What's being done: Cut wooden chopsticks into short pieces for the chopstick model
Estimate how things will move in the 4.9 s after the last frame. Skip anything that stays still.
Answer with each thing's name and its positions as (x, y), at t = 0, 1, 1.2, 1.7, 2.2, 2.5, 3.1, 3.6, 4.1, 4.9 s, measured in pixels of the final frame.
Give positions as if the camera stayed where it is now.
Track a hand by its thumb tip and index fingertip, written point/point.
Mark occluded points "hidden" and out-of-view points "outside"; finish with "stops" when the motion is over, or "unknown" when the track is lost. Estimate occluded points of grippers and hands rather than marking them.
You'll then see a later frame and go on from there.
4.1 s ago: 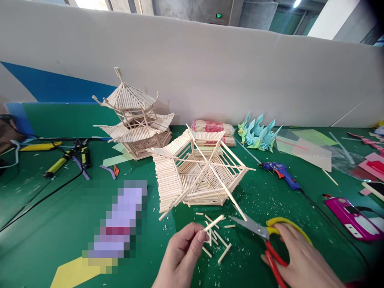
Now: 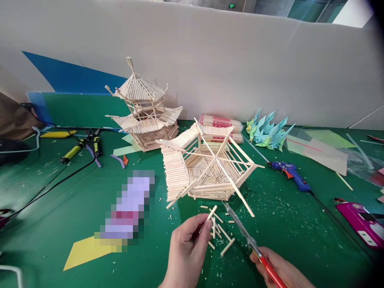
scissors with red and yellow handles: (254, 246) (241, 256) (241, 256) (241, 255) (240, 256) (241, 256) (241, 257) (276, 236) (273, 234) (273, 234)
short wooden chopstick piece: (210, 216) (217, 222) (216, 223) (213, 223) (218, 222) (217, 223) (207, 220) (191, 219) (190, 222) (205, 223)
longer wooden chopstick piece: hidden hidden hidden hidden hidden hidden hidden hidden (210, 222) (208, 230)
left hand: (214, 224)/(216, 222) (212, 230)/(221, 220) (213, 230)/(220, 223) (215, 228)/(220, 230) (214, 230)/(220, 226) (213, 230)/(220, 225) (209, 224)/(212, 226) (194, 220)/(198, 227) (191, 223)/(195, 228) (208, 225)/(210, 237)
right hand: (254, 251)/(256, 259) (230, 252)/(237, 274) (230, 252)/(235, 273) (230, 253)/(236, 272) (228, 252)/(233, 268) (228, 252)/(234, 267) (233, 254)/(237, 276) (285, 254)/(289, 233) (213, 224)/(217, 232) (208, 225)/(211, 235)

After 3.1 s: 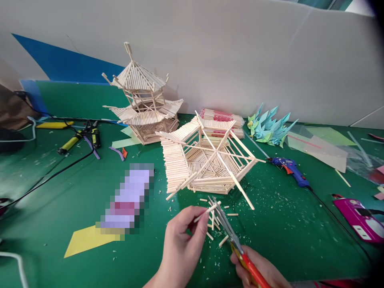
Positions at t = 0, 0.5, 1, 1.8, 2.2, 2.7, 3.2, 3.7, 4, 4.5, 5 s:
scissors with red and yellow handles: (239, 248) (273, 228) stops
short wooden chopstick piece: (206, 212) (191, 211) (189, 214) (204, 214) (205, 213) (206, 213) (208, 211) (207, 211) (208, 210) (207, 210) (209, 215)
left hand: (209, 215)/(211, 218) (193, 212)/(197, 218) (190, 215)/(194, 219) (207, 216)/(209, 228) (208, 214)/(214, 214) (208, 216)/(215, 211) (209, 213)/(212, 229) (209, 213)/(212, 227) (210, 213)/(212, 227) (210, 213)/(212, 227) (213, 220)/(212, 236)
right hand: (231, 245)/(234, 265) (281, 246)/(286, 226) (212, 216)/(216, 223) (208, 216)/(210, 227) (205, 216)/(209, 226) (206, 209)/(207, 220) (207, 207)/(209, 217) (207, 207)/(211, 218) (208, 206)/(210, 218) stops

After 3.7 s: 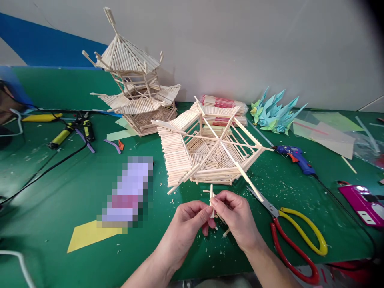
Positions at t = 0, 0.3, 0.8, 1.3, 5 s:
short wooden chopstick piece: (211, 203) (211, 203) (211, 203) (213, 208) (214, 214)
left hand: (213, 206)/(216, 219) (214, 206)/(216, 219) (215, 206)/(216, 220) (217, 213)/(217, 229) (218, 209)/(222, 217)

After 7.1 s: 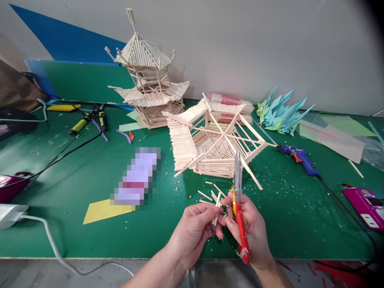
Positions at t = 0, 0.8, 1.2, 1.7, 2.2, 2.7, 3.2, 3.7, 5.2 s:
scissors with red and yellow handles: (238, 203) (239, 203) (239, 203) (245, 204) (252, 219) (250, 222) (248, 219) (248, 229) (247, 233)
short wooden chopstick piece: (217, 214) (217, 213) (218, 214) (213, 208) (212, 203) (215, 204) hidden hidden (232, 208)
longer wooden chopstick piece: (217, 204) (217, 204) (218, 204) (213, 198) (214, 193) (218, 195) (222, 201) (223, 201) (235, 202)
left hand: (221, 208)/(225, 216) (222, 206)/(225, 212) (223, 207)/(227, 214) (217, 201)/(220, 208) (217, 197)/(220, 207) (222, 200)/(225, 210) (223, 206)/(232, 211) (223, 204)/(224, 223) (234, 205)/(228, 226)
right hand: (223, 217)/(229, 198) (225, 216)/(231, 198) (224, 215)/(229, 200) (237, 215)/(242, 199) (257, 239)/(254, 211) (255, 241)/(249, 210) (251, 238)/(255, 206) (255, 249)/(247, 222) (237, 244)/(241, 248)

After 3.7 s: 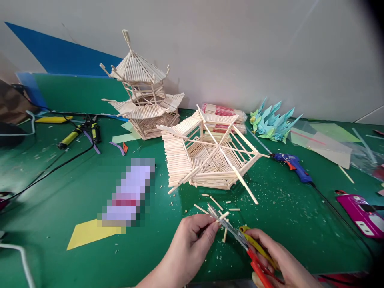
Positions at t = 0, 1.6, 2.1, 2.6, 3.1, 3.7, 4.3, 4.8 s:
scissors with red and yellow handles: (247, 246) (246, 251) (242, 251) (237, 252) (239, 247) (243, 243) (238, 245) (236, 248)
short wooden chopstick piece: hidden (229, 227) (229, 234) (223, 235) (223, 232) (222, 229) (221, 233) (220, 237)
longer wooden chopstick piece: (220, 218) (232, 220) (232, 226) (225, 225) (225, 216) (225, 212) (225, 214) (222, 221)
left hand: (220, 222)/(222, 243) (230, 223)/(225, 247) (233, 232)/(229, 264) (228, 228)/(224, 256) (218, 234)/(225, 222) (223, 213)/(227, 235) (218, 226)/(223, 235) (221, 232)/(229, 246)
right hand: (255, 269)/(245, 239) (236, 264)/(241, 267) unknown

